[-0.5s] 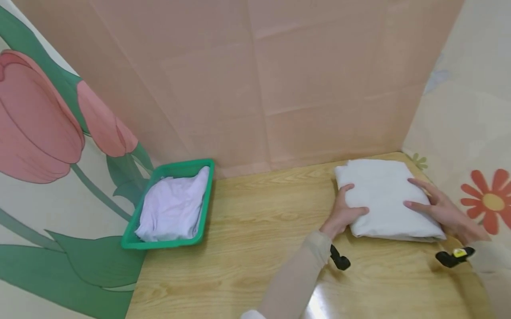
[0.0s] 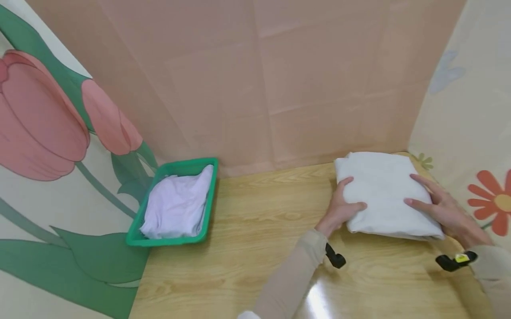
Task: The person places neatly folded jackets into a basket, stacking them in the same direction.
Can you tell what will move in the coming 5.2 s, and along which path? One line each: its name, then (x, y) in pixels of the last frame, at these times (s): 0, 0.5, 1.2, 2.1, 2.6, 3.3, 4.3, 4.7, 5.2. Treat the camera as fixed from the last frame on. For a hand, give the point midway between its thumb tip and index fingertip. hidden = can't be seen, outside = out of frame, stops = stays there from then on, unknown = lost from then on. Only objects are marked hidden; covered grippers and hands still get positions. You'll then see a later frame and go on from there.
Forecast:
folded white jacket stack: (385, 193) (373, 190) (351, 188) (318, 189) (298, 191) (268, 192) (235, 191) (223, 189) (200, 186)
left hand: (370, 191) (358, 189) (335, 185) (300, 184) (280, 186) (250, 188) (218, 189) (205, 185) (181, 182)
right hand: (417, 186) (408, 183) (387, 181) (354, 182) (333, 182) (305, 183) (272, 182) (259, 178) (237, 175)

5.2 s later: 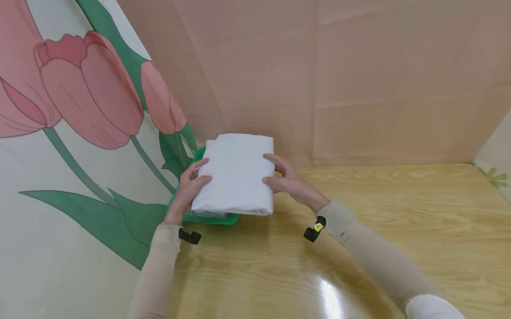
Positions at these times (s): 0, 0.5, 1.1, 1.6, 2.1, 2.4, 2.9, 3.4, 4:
folded white jacket stack: (236, 173) (223, 171) (210, 172) (206, 176) (209, 179) (211, 178) (210, 180) (211, 181) (216, 182)
left hand: (219, 167) (207, 165) (194, 167) (191, 171) (195, 173) (194, 169) (195, 170) (199, 166) (217, 165)
right hand: (273, 167) (257, 164) (242, 167) (239, 171) (241, 174) (244, 176) (240, 178) (244, 176) (258, 172)

